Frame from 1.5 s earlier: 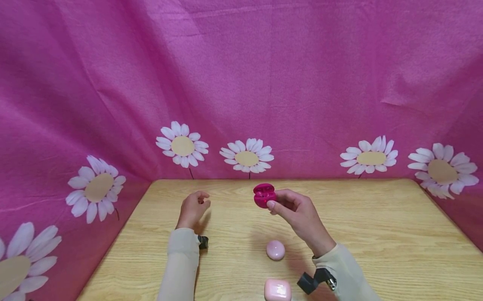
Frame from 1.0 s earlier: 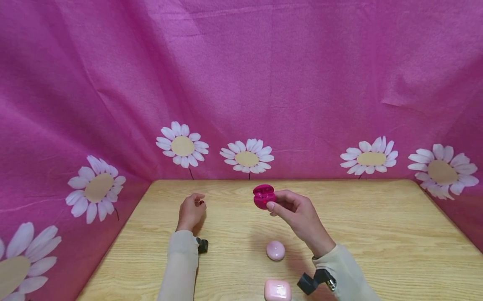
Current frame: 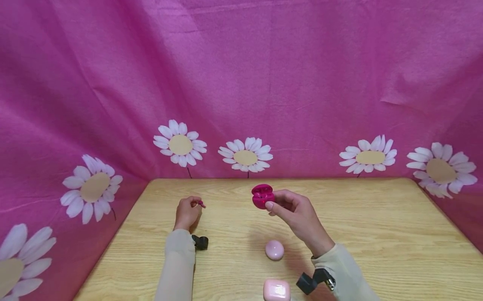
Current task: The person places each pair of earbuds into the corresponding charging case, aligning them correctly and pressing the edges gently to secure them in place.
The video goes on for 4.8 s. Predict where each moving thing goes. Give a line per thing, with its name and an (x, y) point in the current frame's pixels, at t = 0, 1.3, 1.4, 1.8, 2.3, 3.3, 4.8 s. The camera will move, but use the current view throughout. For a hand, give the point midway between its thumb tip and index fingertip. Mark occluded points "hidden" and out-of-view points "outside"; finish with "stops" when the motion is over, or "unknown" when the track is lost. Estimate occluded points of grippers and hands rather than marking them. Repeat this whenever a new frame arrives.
magenta earbud: (201, 203) (204, 205) (205, 206) (201, 202) (204, 194) (218, 180) (245, 183)
left hand: (206, 201) (211, 206) (211, 206) (209, 201) (212, 193) (226, 178) (247, 180)

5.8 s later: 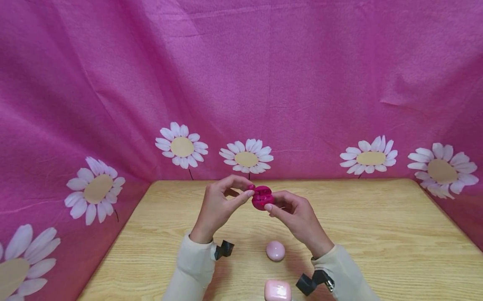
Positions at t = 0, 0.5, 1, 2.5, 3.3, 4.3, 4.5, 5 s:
magenta charging case: (263, 198) (263, 198) (263, 199) (262, 200) (263, 201) (269, 192) (270, 192) (273, 190)
magenta earbud: (252, 188) (257, 192) (259, 194) (260, 195) hidden hidden hidden hidden
left hand: (255, 187) (260, 191) (262, 193) (263, 193) unknown
right hand: (267, 201) (267, 200) (267, 201) (266, 202) (266, 202) (275, 194) (276, 193) (280, 190)

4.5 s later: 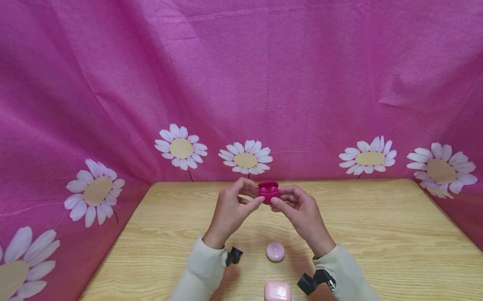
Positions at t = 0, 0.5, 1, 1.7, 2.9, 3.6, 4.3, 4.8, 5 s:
magenta charging case: (269, 192) (272, 190) (273, 192) (273, 193) (273, 196) (272, 197) (269, 205) (271, 211) (270, 212)
left hand: (263, 191) (265, 189) (267, 187) (270, 189) (270, 191) (269, 192) (267, 200) (264, 206) (264, 206)
right hand: (275, 193) (278, 191) (282, 187) (281, 188) (281, 190) (281, 190) (280, 199) (281, 205) (281, 206)

